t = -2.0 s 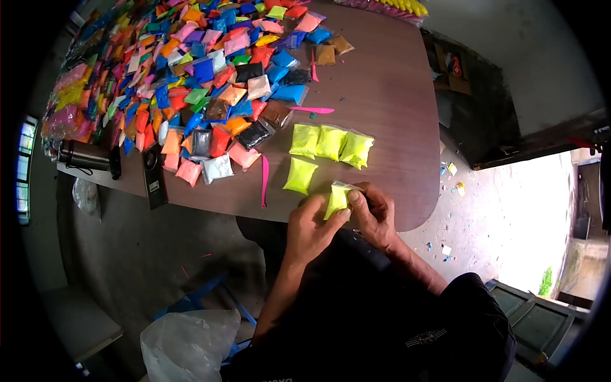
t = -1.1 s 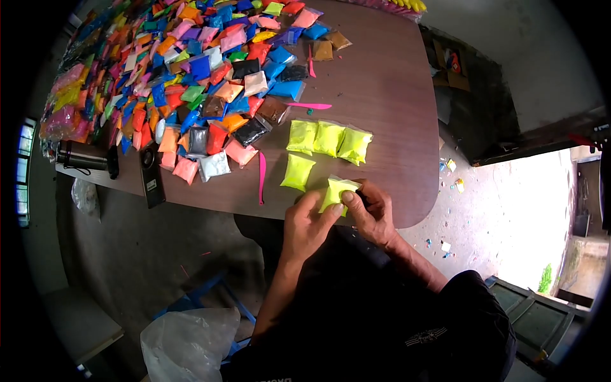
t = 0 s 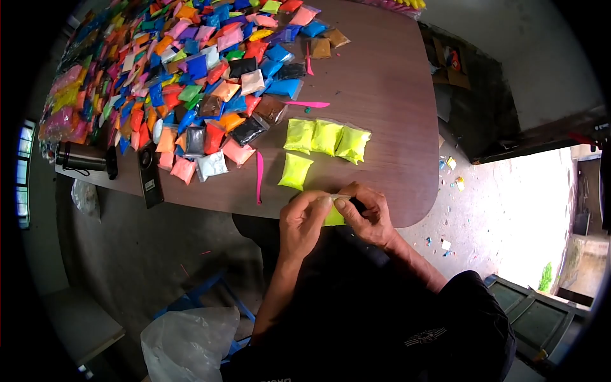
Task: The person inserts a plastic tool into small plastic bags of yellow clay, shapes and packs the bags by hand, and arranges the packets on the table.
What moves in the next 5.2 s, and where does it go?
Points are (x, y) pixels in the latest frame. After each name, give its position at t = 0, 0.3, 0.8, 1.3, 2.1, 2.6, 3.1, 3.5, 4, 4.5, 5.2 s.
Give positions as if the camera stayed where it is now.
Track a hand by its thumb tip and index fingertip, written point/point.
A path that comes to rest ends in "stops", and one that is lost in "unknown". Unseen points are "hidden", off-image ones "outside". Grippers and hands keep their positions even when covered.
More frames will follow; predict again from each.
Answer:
small bag of yellow clay: (334, 211) (335, 209) (335, 204) (335, 199) (334, 195) (339, 192) (337, 194) (333, 195) (331, 200) (332, 208) (339, 207)
left hand: (327, 201)/(328, 198) (327, 198)/(328, 197) (333, 199)/(330, 204) (332, 200)/(331, 199) (330, 202)/(329, 197) (331, 204)/(330, 194) (334, 207)/(332, 194) (338, 207)/(330, 192) (334, 204)/(331, 199) (330, 202)/(330, 201) (277, 196)/(269, 191)
right hand: (339, 202)/(337, 197) (340, 201)/(338, 196) (340, 200)/(338, 196) (342, 196)/(339, 195) (339, 199)/(340, 192) (342, 192)/(346, 195) (347, 191)/(344, 186) (346, 191)/(343, 186) (343, 196)/(341, 192) (340, 200)/(340, 198) (347, 197)/(345, 193)

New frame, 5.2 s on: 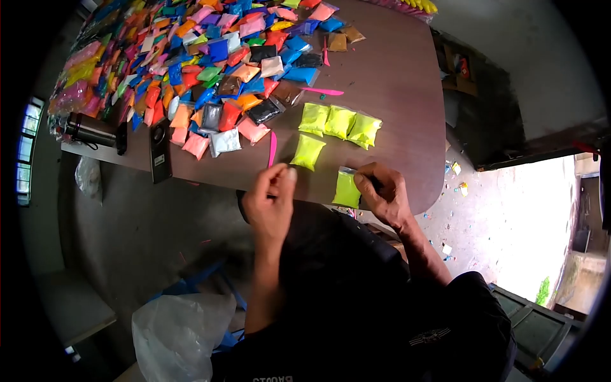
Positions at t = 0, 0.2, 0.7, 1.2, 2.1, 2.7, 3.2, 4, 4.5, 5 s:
small bag of yellow clay: (348, 188) (360, 186) (364, 180) (366, 191) (370, 202) (369, 202) (366, 201) (367, 202) (366, 201) (382, 186)
pink plastic clay tool: (272, 155) (272, 155) (273, 151) (321, 180) (371, 187) (373, 182) (354, 189) (365, 185) (363, 180) (340, 181)
left hand: (289, 172)/(282, 167) (270, 158)/(263, 154) (266, 158)/(262, 156) (312, 191)/(311, 184) (360, 191)/(361, 188) (359, 188)/(362, 185) (346, 194)/(345, 193) (355, 191)/(354, 191) (353, 188)/(353, 186) (332, 190)/(330, 187)
right hand: (357, 178)/(355, 175) (368, 179)/(369, 172) (368, 196)/(374, 177) (373, 212)/(373, 194) (373, 220)/(375, 206) (374, 220)/(376, 206) (373, 222)/(375, 205) (373, 221)/(375, 205) (373, 223)/(374, 205) (384, 198)/(389, 178)

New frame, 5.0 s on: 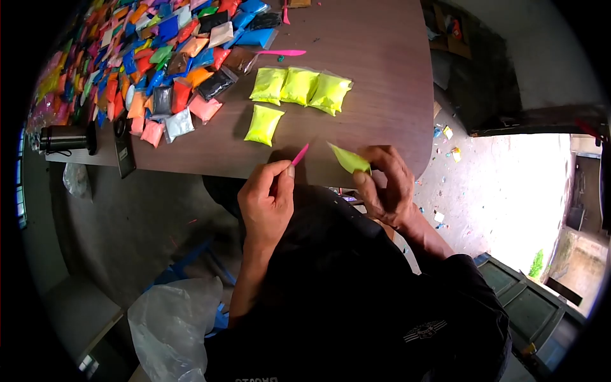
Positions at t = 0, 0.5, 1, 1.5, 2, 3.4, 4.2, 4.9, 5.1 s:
small bag of yellow clay: (350, 160) (353, 157) (351, 156) (353, 160) (355, 164) (413, 139) (295, 133) (295, 131) (294, 128)
pink plastic clay tool: (298, 158) (334, 163) (330, 149) (334, 147) (348, 140) (395, 176) (243, 174) (216, 127) (217, 121)
left hand: (291, 168)/(288, 165) (326, 171)/(323, 166) (322, 159)/(321, 156) (325, 156)/(325, 153) (339, 149)/(337, 146) (381, 183)/(383, 180) (238, 183)/(234, 179) (212, 137)/(209, 132) (213, 130)/(209, 127)
right hand: (355, 175)/(359, 152) (368, 165)/(376, 155) (361, 167)/(360, 155) (362, 171)/(361, 163) (366, 176)/(363, 168) (427, 131)/(421, 131) (298, 154)/(303, 132) (291, 152)/(301, 130) (294, 158)/(304, 131)

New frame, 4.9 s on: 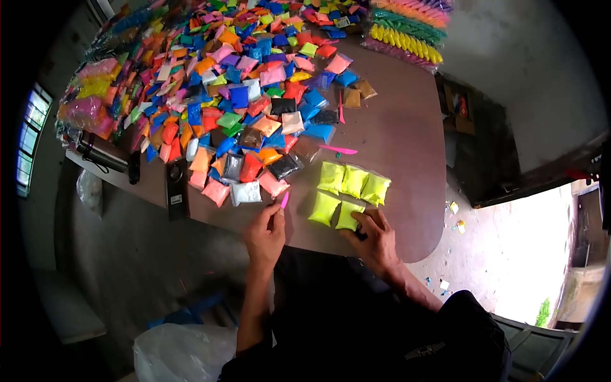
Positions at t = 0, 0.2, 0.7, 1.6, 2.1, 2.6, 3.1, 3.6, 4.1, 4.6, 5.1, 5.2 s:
small bag of yellow clay: (308, 49) (308, 49) (308, 49) (313, 42) (349, 136) (345, 229) (345, 249) (350, 256) (355, 256) (355, 255) (357, 248) (355, 247)
left hand: (280, 210)/(278, 206) (282, 206)/(280, 202) (281, 203)/(278, 198) (280, 203)/(279, 197) (283, 201)/(280, 196) (304, 224)/(296, 213) (337, 250)/(333, 245) (349, 256)/(344, 250) (351, 250)/(347, 246) (349, 246)/(347, 243) (353, 250)/(348, 248) (350, 251)/(345, 250)
right hand: (344, 232)/(354, 216) (349, 237)/(359, 218) (352, 69)/(348, 52) (320, 49)/(321, 42) (360, 142)/(350, 135) (355, 230)/(352, 218) (353, 251)/(352, 241) (357, 256)/(356, 250) (359, 254)/(358, 247) (360, 251)/(358, 243) stops

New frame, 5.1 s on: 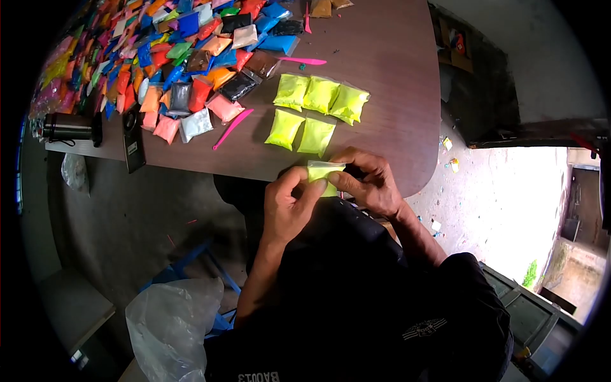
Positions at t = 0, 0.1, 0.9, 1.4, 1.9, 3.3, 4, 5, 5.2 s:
small bag of yellow clay: (324, 178) (321, 176) (326, 171) (328, 170) (327, 173) (329, 185) (327, 176) (332, 162) (330, 162)
right hand: (332, 178)/(329, 168) (329, 181)/(326, 167) (334, 175)/(330, 157) (337, 170)/(331, 158) (332, 174)/(330, 163) (331, 171)/(330, 168) (335, 169)/(331, 161) (338, 166)/(338, 154) (334, 171)/(335, 156)

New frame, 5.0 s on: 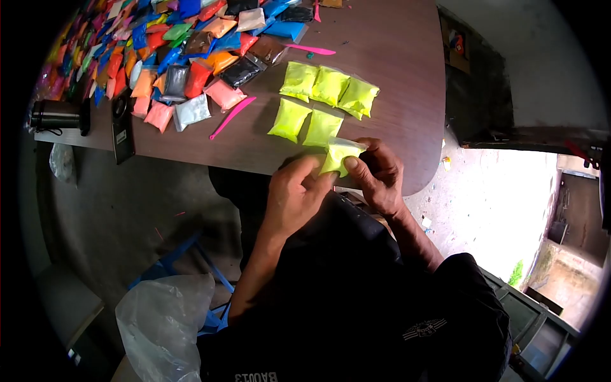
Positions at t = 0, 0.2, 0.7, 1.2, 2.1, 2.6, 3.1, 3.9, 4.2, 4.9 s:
pink plastic clay tool: (231, 117) (231, 117) (231, 117) (231, 117) (231, 117) (235, 114) (308, 154) (378, 174) (374, 159) (379, 170)
small bag of yellow clay: (341, 158) (339, 157) (338, 164) (334, 173) (335, 181) (354, 173) (368, 166) (371, 180) (373, 182) (374, 185)
left hand: (334, 174)/(328, 167) (329, 174)/(323, 168) (330, 174)/(323, 171) (328, 173)/(323, 172) (319, 168)/(321, 167) (232, 122)/(225, 115) (296, 164)/(295, 160) (368, 179)/(365, 184) (366, 162)/(361, 168) (371, 177)/(364, 184)
right hand: (347, 162)/(346, 149) (343, 167)/(344, 151) (339, 168)/(341, 155) (338, 170)/(337, 160) (341, 170)/(339, 168) (360, 165)/(360, 149) (377, 177)/(385, 155) (380, 203)/(380, 190) stops

